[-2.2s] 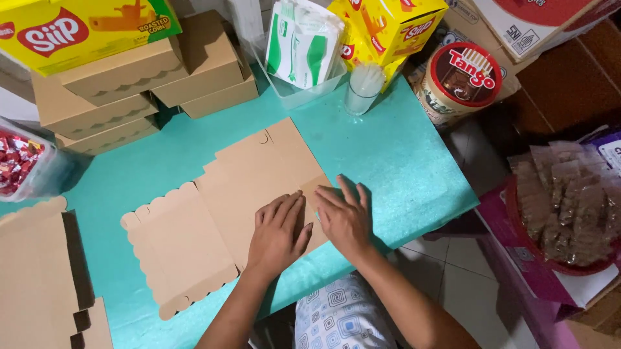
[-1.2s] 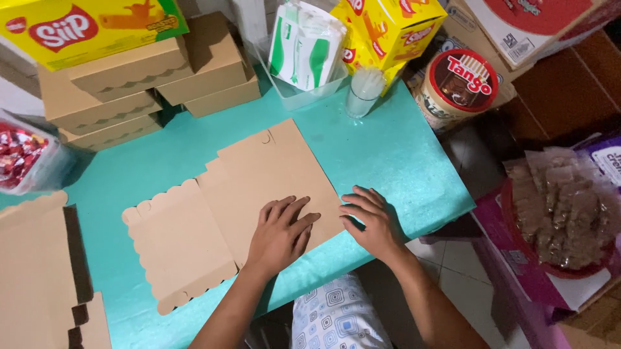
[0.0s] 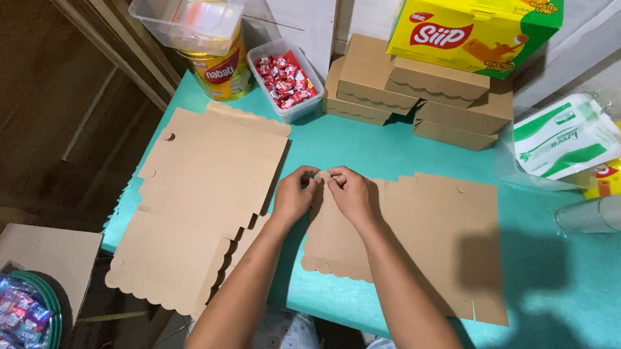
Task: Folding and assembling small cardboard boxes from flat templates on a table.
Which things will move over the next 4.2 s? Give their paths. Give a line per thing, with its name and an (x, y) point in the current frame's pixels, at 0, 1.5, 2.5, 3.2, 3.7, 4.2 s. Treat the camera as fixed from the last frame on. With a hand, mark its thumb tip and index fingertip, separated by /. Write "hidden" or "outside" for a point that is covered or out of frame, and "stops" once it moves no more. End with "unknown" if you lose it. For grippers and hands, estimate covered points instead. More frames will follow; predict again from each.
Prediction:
left hand: (317, 181)/(318, 172) (319, 202)/(316, 200) (333, 181)/(333, 181) (332, 198)/(334, 186) (326, 196)/(326, 199) (331, 196)/(336, 183)
right hand: (330, 182)/(329, 175) (332, 200)/(326, 194) (389, 196)/(387, 187) (358, 203)/(351, 203) (346, 208)/(344, 204) (370, 200)/(377, 192)

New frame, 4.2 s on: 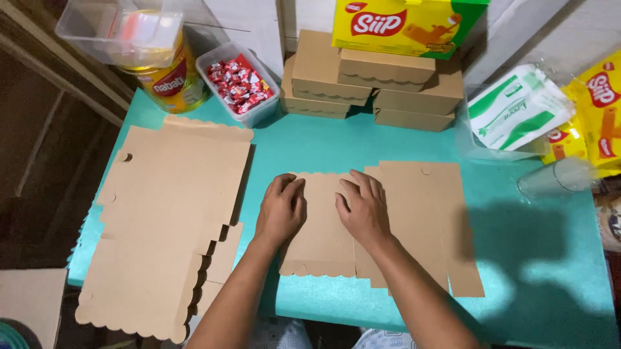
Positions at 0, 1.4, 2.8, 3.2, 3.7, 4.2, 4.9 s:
left hand: (298, 195)/(303, 182) (357, 187)/(359, 187) (353, 203)/(360, 189) (353, 200)/(355, 184) (388, 173)/(379, 163) (377, 170)/(373, 164) (387, 167)/(389, 165)
right hand: (339, 194)/(344, 185) (395, 184)/(386, 178) (379, 201)/(386, 197) (376, 199)/(380, 186) (440, 181)/(438, 169) (456, 165)/(451, 158) (444, 163)/(447, 153)

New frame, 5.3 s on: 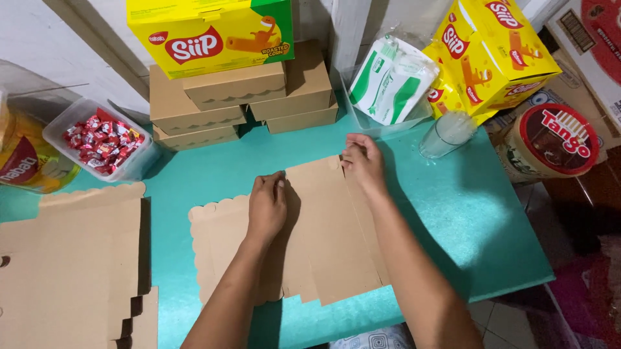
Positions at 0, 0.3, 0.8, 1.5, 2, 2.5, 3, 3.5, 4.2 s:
left hand: (279, 183)/(282, 175) (282, 179)/(289, 181) (298, 213)/(296, 202) (295, 219)/(293, 201) (290, 221)/(297, 207) (302, 218)/(296, 195) (333, 208)/(333, 191) (341, 196)/(340, 180) (340, 199)/(350, 191)
right hand: (348, 147)/(347, 137) (349, 150)/(344, 145) (351, 205)/(344, 200) (305, 218)/(296, 212) (341, 198)/(343, 176) (341, 193)/(339, 186) (383, 160)/(383, 150) (370, 154)/(374, 140) (397, 194)/(377, 180)

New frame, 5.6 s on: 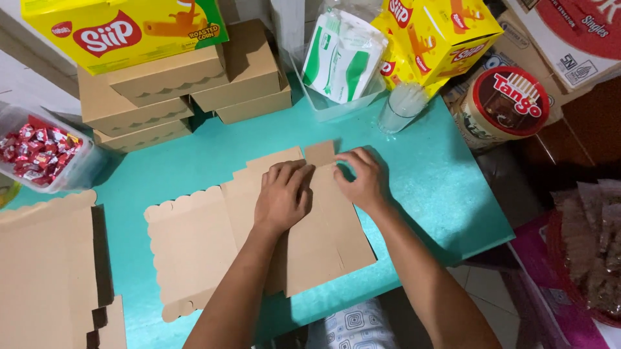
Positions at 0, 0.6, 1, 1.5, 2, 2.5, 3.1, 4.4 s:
flat brown cardboard box template: (258, 235) (255, 231) (250, 241) (246, 247) (245, 242) (254, 241) (255, 235) (257, 240)
left hand: (305, 187)/(310, 169) (305, 184)/(306, 166) (205, 251)/(204, 232) (161, 297)/(144, 282) (168, 295)/(155, 278) (180, 318)/(178, 298) (170, 272)/(175, 256) (180, 313)/(166, 299)
right hand: (337, 167)/(336, 160) (329, 170)/(329, 166) (268, 220)/(262, 204) (172, 284)/(170, 265) (188, 261)/(183, 248) (192, 260)/(188, 242) (197, 262)/(190, 247) (247, 237)/(238, 226)

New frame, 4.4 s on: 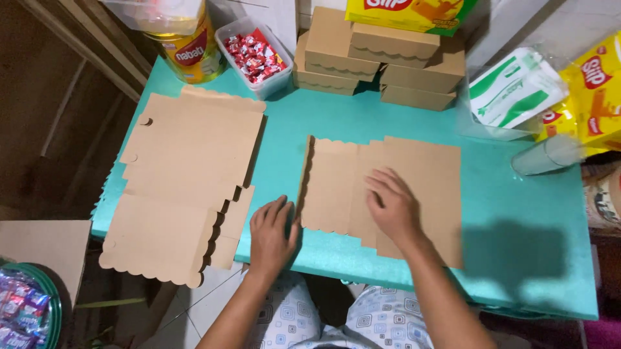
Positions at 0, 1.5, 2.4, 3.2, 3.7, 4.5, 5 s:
flat brown cardboard box template: (380, 196) (397, 199) (392, 195) (396, 197) (402, 195) (369, 193) (369, 190)
left hand: (297, 220)/(290, 204) (346, 229)/(352, 221) (352, 152)/(356, 151) (338, 211)/(344, 197) (361, 228)/(351, 201) (286, 210)/(280, 197) (342, 207)/(339, 197)
right hand: (370, 191)/(367, 179) (415, 197)/(412, 189) (414, 201)/(410, 189) (405, 201)/(419, 184) (395, 191)/(398, 184) (285, 221)/(292, 192) (423, 199)/(427, 185)

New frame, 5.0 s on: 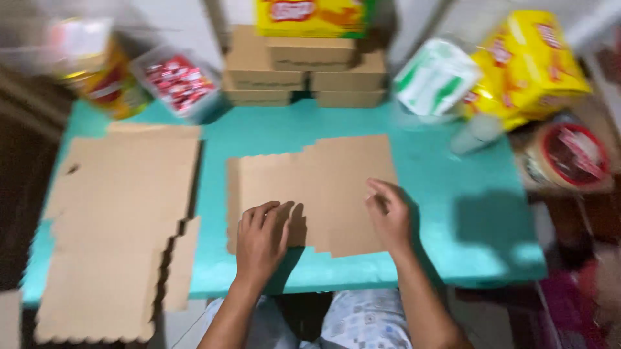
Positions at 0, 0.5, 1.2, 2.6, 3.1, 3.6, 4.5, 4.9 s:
flat brown cardboard box template: (314, 198) (320, 196) (307, 196) (305, 199) (305, 202) (323, 199) (278, 206) (280, 205)
left hand: (290, 220)/(285, 210) (368, 218)/(363, 198) (363, 208)/(359, 185) (358, 209)/(357, 193) (322, 202)/(330, 190) (276, 224)/(278, 215) (254, 217)/(244, 196) (270, 216)/(252, 196)
right hand: (369, 195)/(371, 182) (417, 198)/(416, 188) (370, 220)/(367, 206) (350, 163)/(353, 154) (359, 219)/(376, 191) (403, 206)/(401, 207) (299, 270)/(300, 241) (308, 257)/(307, 237)

